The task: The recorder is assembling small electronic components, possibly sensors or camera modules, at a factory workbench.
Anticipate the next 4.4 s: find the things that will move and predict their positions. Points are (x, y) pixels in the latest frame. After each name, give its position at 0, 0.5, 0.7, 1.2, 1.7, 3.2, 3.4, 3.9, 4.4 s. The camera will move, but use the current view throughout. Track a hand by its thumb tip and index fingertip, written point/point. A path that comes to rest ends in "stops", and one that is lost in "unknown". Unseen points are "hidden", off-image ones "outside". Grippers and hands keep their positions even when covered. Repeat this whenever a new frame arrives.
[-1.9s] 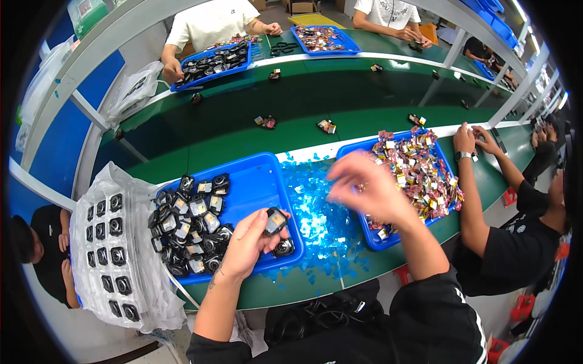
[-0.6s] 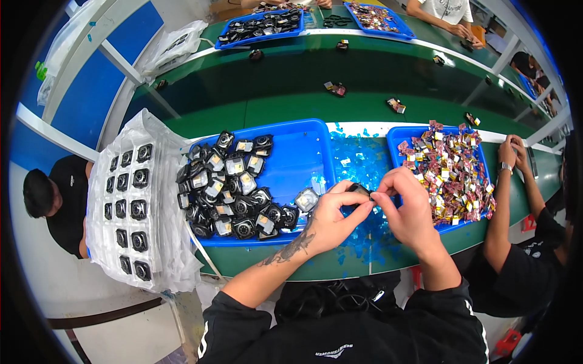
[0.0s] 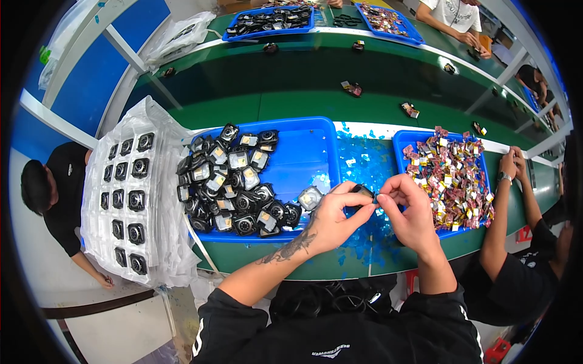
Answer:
black square module housing: (362, 193) (361, 196) (361, 196) (360, 195) (361, 195) (372, 191) stops
red circuit board with battery: (377, 204) (375, 207) (375, 205) (376, 206) (375, 202) (365, 201) (366, 202) stops
left hand: (370, 211)/(371, 206) (369, 213)/(371, 208) (368, 214)/(370, 207) (368, 214)/(371, 207) (368, 210)/(373, 208) (362, 205)/(370, 177) (363, 206)/(370, 178) (362, 206)/(366, 179) (364, 205)/(370, 182)
right hand: (380, 197)/(386, 192) (380, 207)/(385, 205) (378, 205)/(385, 193) (379, 204)/(385, 200) (379, 205)/(374, 190) (371, 201)/(374, 196) (373, 202)/(376, 195) (373, 206)/(376, 198) (376, 203)/(379, 199)

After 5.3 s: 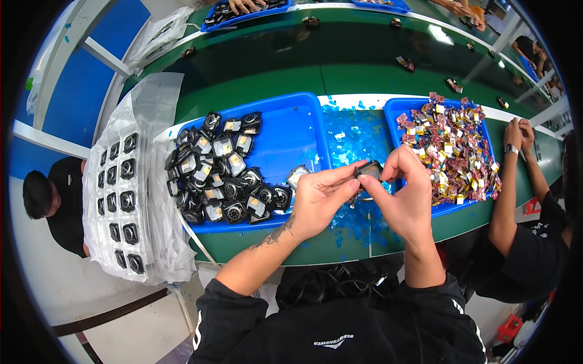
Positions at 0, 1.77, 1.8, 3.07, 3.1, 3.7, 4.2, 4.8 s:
black square module housing: (368, 171) (368, 184) (367, 184) (365, 176) (365, 175) (367, 173) (343, 92) (350, 75)
red circuit board with battery: (357, 194) (379, 199) (378, 203) (363, 184) (362, 183) (358, 179) (342, 97) (343, 72)
left hand: (356, 183)/(360, 160) (361, 203)/(367, 191) (361, 203)/(368, 191) (363, 193)/(366, 178) (364, 193)/(367, 177) (363, 189)/(367, 161) (362, 188)/(364, 164) (377, 256)/(395, 238)
right hand: (367, 178)/(389, 178) (382, 195)/(383, 192) (384, 194)/(385, 191) (373, 194)/(381, 185) (372, 192)/(382, 183) (375, 185)/(388, 164) (355, 95)/(358, 74) (244, 154)/(233, 131)

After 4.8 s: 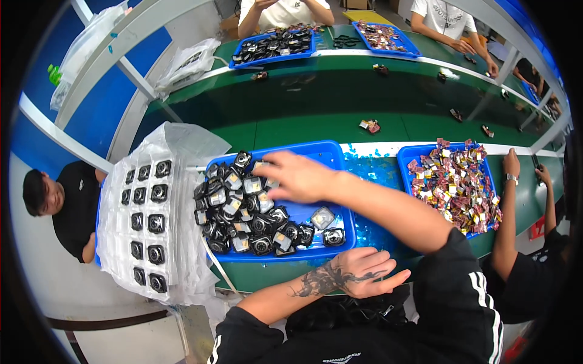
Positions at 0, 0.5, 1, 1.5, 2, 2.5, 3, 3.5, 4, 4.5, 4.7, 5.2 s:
pile of black module housings: (248, 207) (246, 214) (248, 215) (261, 206) (271, 207) stops
black square module housing: hidden hidden hidden hidden hidden (338, 167) (369, 218) (359, 207) (365, 212) (364, 232) (361, 225) (363, 227)
red circuit board with battery: hidden hidden hidden hidden hidden hidden hidden (433, 180) (409, 215) (388, 233) (384, 228) (389, 238)
left hand: (389, 287)/(406, 270) (392, 283)/(411, 269) (396, 287)/(408, 272) (387, 282)/(390, 279) (395, 286)/(403, 276) (394, 279)/(403, 266) (370, 216)/(371, 204) (364, 206)/(362, 201) (380, 222)/(379, 192) (384, 234)/(384, 229) (381, 226)/(382, 224) (384, 231)/(385, 231)
right hand: (271, 192)/(262, 170) (230, 179)/(225, 157) (270, 203)/(252, 190) (219, 241)/(200, 222) (255, 215)/(251, 199) (341, 171)/(337, 162) (376, 226)/(375, 210) (433, 177)/(436, 175) (423, 205)/(425, 199) (390, 222)/(394, 219) (392, 227)/(395, 223) (391, 223)/(382, 214)

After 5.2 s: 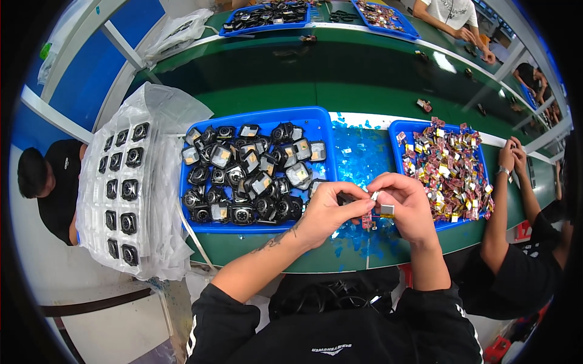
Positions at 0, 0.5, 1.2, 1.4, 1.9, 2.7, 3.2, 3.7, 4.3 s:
black square module housing: (347, 198) (352, 191) (370, 179) (374, 181) (381, 183) (380, 179) (378, 195) (377, 191) (366, 190)
red circuit board with battery: (375, 212) (377, 194) (369, 195) (370, 197) (376, 197) (380, 200) (386, 213) (374, 204) (364, 193)
left hand: (370, 204)/(372, 204) (354, 181)/(365, 180) (361, 192)/(365, 167) (361, 195)/(366, 169) (362, 199)/(369, 171) (357, 192)/(371, 176) (362, 212)/(373, 200) (367, 210)/(375, 196) (364, 203)/(365, 169)
right hand: (378, 195)/(369, 186) (399, 190)/(401, 180) (370, 192)/(370, 185) (374, 193)/(375, 188) (373, 195)/(376, 189) (377, 207)/(382, 194) (386, 210)/(386, 204) (379, 206)/(387, 196) (373, 198)/(377, 173)

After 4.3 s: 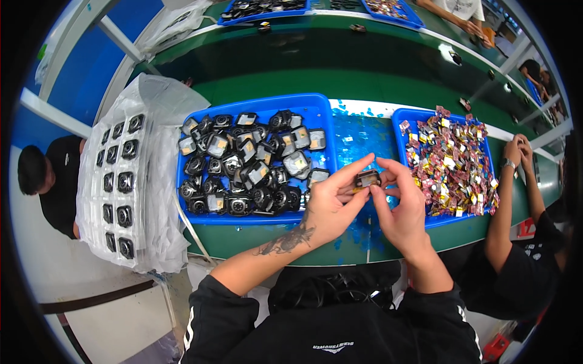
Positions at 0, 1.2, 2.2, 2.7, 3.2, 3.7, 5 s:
black square module housing: (367, 179) (404, 87) stops
red circuit board with battery: (365, 183) (399, 83) stops
black square module housing: hidden (316, 146) (337, 159) (356, 181) (348, 175) (361, 170) (374, 174)
red circuit board with battery: hidden hidden (436, 174) (379, 191) (371, 182) (367, 183) (370, 195)
left hand: (366, 193)/(368, 157) (323, 158)/(295, 129) (361, 185)/(365, 166) (373, 199)/(374, 192) (366, 185)/(369, 184) (358, 177)/(359, 143) (361, 184)/(369, 156)
right hand: (375, 188)/(380, 162) (322, 137)/(324, 133) (442, 168)/(442, 165) (383, 185)/(387, 181) (379, 187)/(375, 169) (371, 187)/(371, 177) (374, 180)/(390, 173)

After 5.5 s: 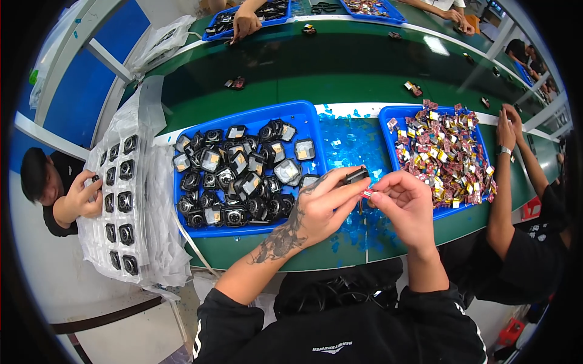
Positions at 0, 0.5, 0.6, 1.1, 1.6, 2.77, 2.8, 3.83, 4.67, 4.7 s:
black square module housing: (355, 176) (361, 186) (360, 182) (366, 183) (361, 183) (349, 92) (350, 93) (376, 86) stops
red circuit board with battery: (366, 195) (369, 199) (366, 196) (367, 197) (364, 198) (348, 87) (349, 88) (376, 80) stops
black square module housing: hidden hidden hidden hidden hidden hidden hidden (337, 183) (328, 172) (330, 172)
red circuit board with battery: hidden hidden hidden hidden hidden hidden hidden hidden (416, 163) (404, 167)
left hand: (357, 195)/(367, 179) (360, 201)/(368, 188) (359, 196)/(367, 176) (358, 198)/(369, 171) (355, 195)/(358, 162) (367, 211)/(378, 191) (367, 212)/(379, 192) (327, 166)/(339, 168) (331, 172)/(333, 156) (332, 172)/(333, 153)
right hand: (373, 196)/(377, 186) (367, 204)/(376, 189) (367, 198)/(378, 182) (368, 196)/(382, 172) (363, 199)/(375, 171) (352, 94)/(360, 88) (353, 94)/(360, 88) (360, 157)/(358, 146) (422, 153)/(430, 149) (417, 158)/(425, 154)

